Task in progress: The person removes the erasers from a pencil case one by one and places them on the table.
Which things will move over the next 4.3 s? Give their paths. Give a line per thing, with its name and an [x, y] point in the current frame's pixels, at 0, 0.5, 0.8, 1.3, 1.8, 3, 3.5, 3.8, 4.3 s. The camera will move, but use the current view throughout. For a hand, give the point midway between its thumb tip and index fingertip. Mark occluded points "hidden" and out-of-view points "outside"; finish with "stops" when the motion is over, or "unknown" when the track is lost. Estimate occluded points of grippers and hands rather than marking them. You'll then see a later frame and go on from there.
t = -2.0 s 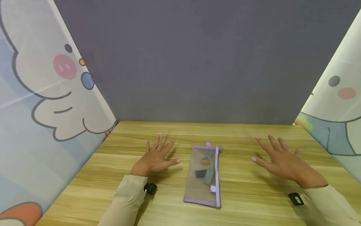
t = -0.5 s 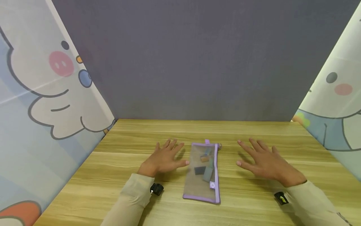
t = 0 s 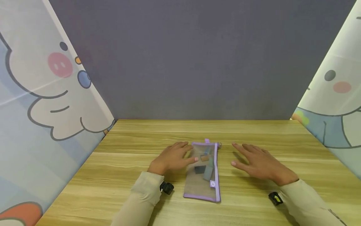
left hand: [196, 155] [200, 155] [203, 155] [205, 157] [207, 158] [212, 159] stops
right hand: [235, 155] [233, 155] [232, 154] [230, 153] [228, 149] [218, 148] stops

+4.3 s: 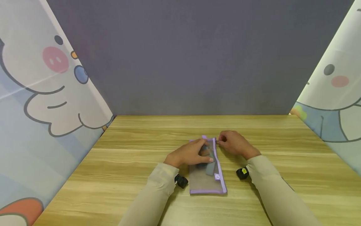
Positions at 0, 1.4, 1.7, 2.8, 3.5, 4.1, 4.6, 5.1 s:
right hand: [220, 145] [220, 147] [221, 147] [221, 150] [220, 148] [218, 149] [219, 153] [220, 154]

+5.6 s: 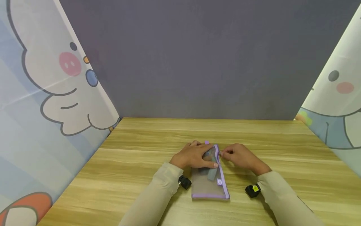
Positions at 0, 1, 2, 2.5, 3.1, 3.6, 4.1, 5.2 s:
right hand: [223, 158] [222, 157] [223, 161] [223, 160] [223, 160] [223, 161] [224, 162] [224, 165]

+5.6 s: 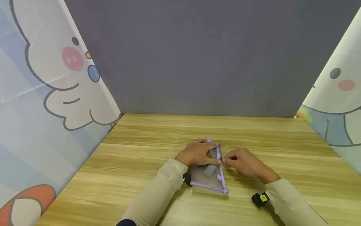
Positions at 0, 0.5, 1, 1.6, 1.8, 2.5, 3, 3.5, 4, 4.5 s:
left hand: [221, 156] [221, 156] [221, 156] [218, 163] [217, 163] [217, 167] [217, 166] [217, 166] [217, 165] [218, 163]
right hand: [225, 166] [225, 166] [225, 163] [225, 162] [225, 162] [224, 163] [223, 164] [222, 166] [225, 174] [226, 169]

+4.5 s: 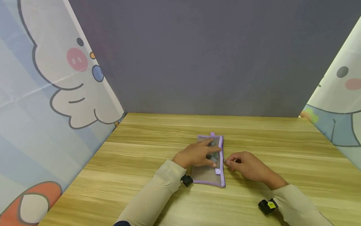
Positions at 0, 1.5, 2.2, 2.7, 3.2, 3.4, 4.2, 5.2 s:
right hand: [228, 167] [228, 170] [229, 172] [230, 177] [231, 181] [232, 185] [233, 194] [231, 185]

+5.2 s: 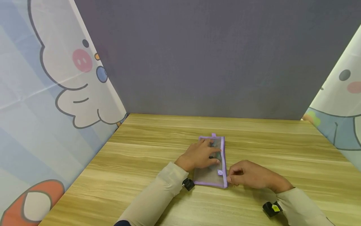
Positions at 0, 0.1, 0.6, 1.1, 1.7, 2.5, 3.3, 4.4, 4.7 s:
left hand: [222, 158] [222, 157] [226, 159] [232, 165] [229, 160] [221, 155] [216, 153] [212, 149] [212, 155]
right hand: [232, 186] [234, 184] [236, 179] [238, 171] [240, 169] [239, 169] [229, 169] stops

